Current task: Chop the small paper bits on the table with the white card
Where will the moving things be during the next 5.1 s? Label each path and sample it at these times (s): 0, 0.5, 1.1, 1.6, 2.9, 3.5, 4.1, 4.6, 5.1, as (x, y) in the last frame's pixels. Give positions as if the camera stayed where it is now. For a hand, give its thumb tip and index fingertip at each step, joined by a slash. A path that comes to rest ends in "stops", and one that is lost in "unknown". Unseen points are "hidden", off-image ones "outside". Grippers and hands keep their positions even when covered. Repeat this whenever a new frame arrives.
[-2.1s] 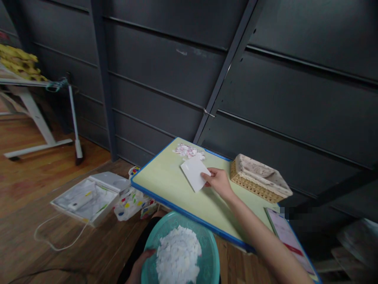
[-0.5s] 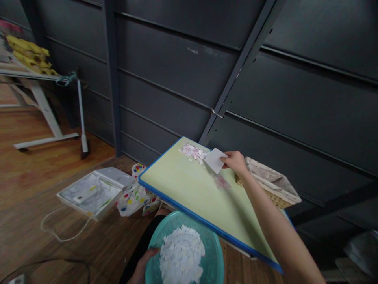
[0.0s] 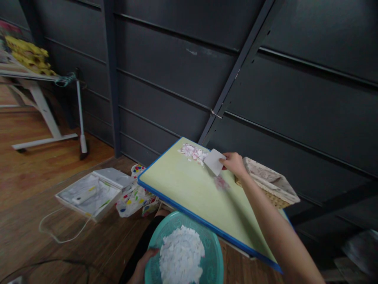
white card: (214, 162) (214, 165) (214, 166) (215, 165) (221, 173) (214, 174) (211, 176) (214, 175) (207, 178)
right hand: (222, 161)/(219, 161) (221, 163)/(218, 161) (221, 164)/(219, 161) (222, 164)/(219, 161) (227, 172)/(224, 169) (224, 174)/(220, 169) (223, 175)/(218, 169) (224, 175)/(219, 169) (218, 177)/(213, 171)

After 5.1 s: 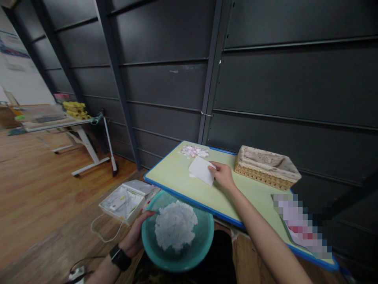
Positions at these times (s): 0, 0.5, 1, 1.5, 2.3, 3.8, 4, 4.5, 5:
white card: (202, 170) (198, 175) (197, 174) (210, 169) (201, 179) (203, 176) (203, 179) (202, 181) (202, 181)
right hand: (211, 167)/(208, 163) (206, 171)/(203, 167) (207, 168)/(205, 164) (221, 162)/(219, 161) (209, 169)/(206, 169) (211, 168)/(209, 167) (210, 169)/(208, 168) (208, 171)/(206, 170) (207, 171)/(205, 171)

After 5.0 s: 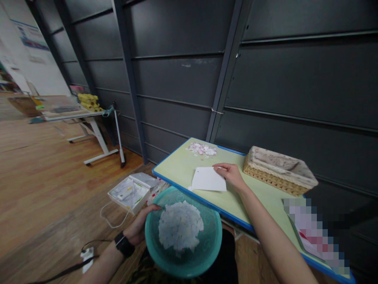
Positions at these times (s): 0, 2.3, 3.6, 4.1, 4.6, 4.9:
white card: (209, 179) (203, 155) (200, 156) (201, 154) (208, 157) (210, 158)
teal plastic basket of paper scraps: (183, 230) (177, 230) (178, 238) stops
left hand: (162, 209)/(165, 214) (157, 218)/(165, 223) (155, 224)/(163, 229) (152, 226)/(156, 231) (154, 223)/(157, 228) (153, 223)/(156, 227)
right hand: (215, 169)/(213, 169) (210, 153)/(211, 153) (208, 155)/(208, 155) (209, 155)/(209, 154) (217, 153)/(218, 152) (217, 154)/(217, 153)

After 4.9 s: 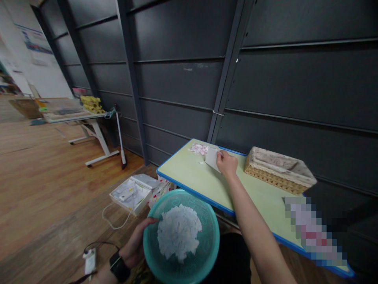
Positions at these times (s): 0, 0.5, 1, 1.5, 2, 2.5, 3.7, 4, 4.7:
white card: (212, 159) (211, 159) (214, 160) (215, 161) (217, 160) (218, 152) (211, 155) (210, 155) (208, 156)
right hand: (219, 154)/(219, 153) (219, 154)/(218, 154) (220, 155)/(219, 156) (223, 153)/(223, 155) (226, 152)/(225, 154) (225, 151)/(227, 149) (216, 154)/(217, 151) stops

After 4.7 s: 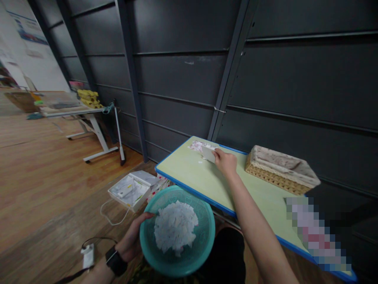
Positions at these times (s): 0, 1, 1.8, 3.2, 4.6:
white card: (209, 155) (211, 158) (212, 161) (207, 167) (209, 162)
teal plastic basket of paper scraps: (177, 230) (177, 228) (177, 221) stops
right hand: (215, 153)/(216, 151) (218, 153)/(217, 151) (221, 152)/(219, 153) (212, 159)/(211, 161) (215, 155)/(215, 156)

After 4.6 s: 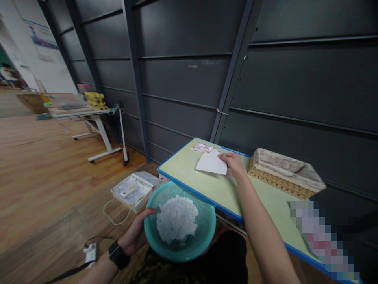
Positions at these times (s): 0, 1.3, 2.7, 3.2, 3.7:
white card: (211, 163) (224, 148) (226, 157) (223, 156) (215, 154)
teal plastic basket of paper scraps: (180, 221) (185, 235) (193, 238) hidden hidden
left hand: (159, 211)/(162, 216) (165, 222)/(173, 222) (171, 223)/(177, 222) unknown
right hand: (218, 157)/(217, 158) (233, 148)/(234, 149) (233, 155)/(234, 155) (230, 154)/(231, 155) (222, 152)/(224, 154)

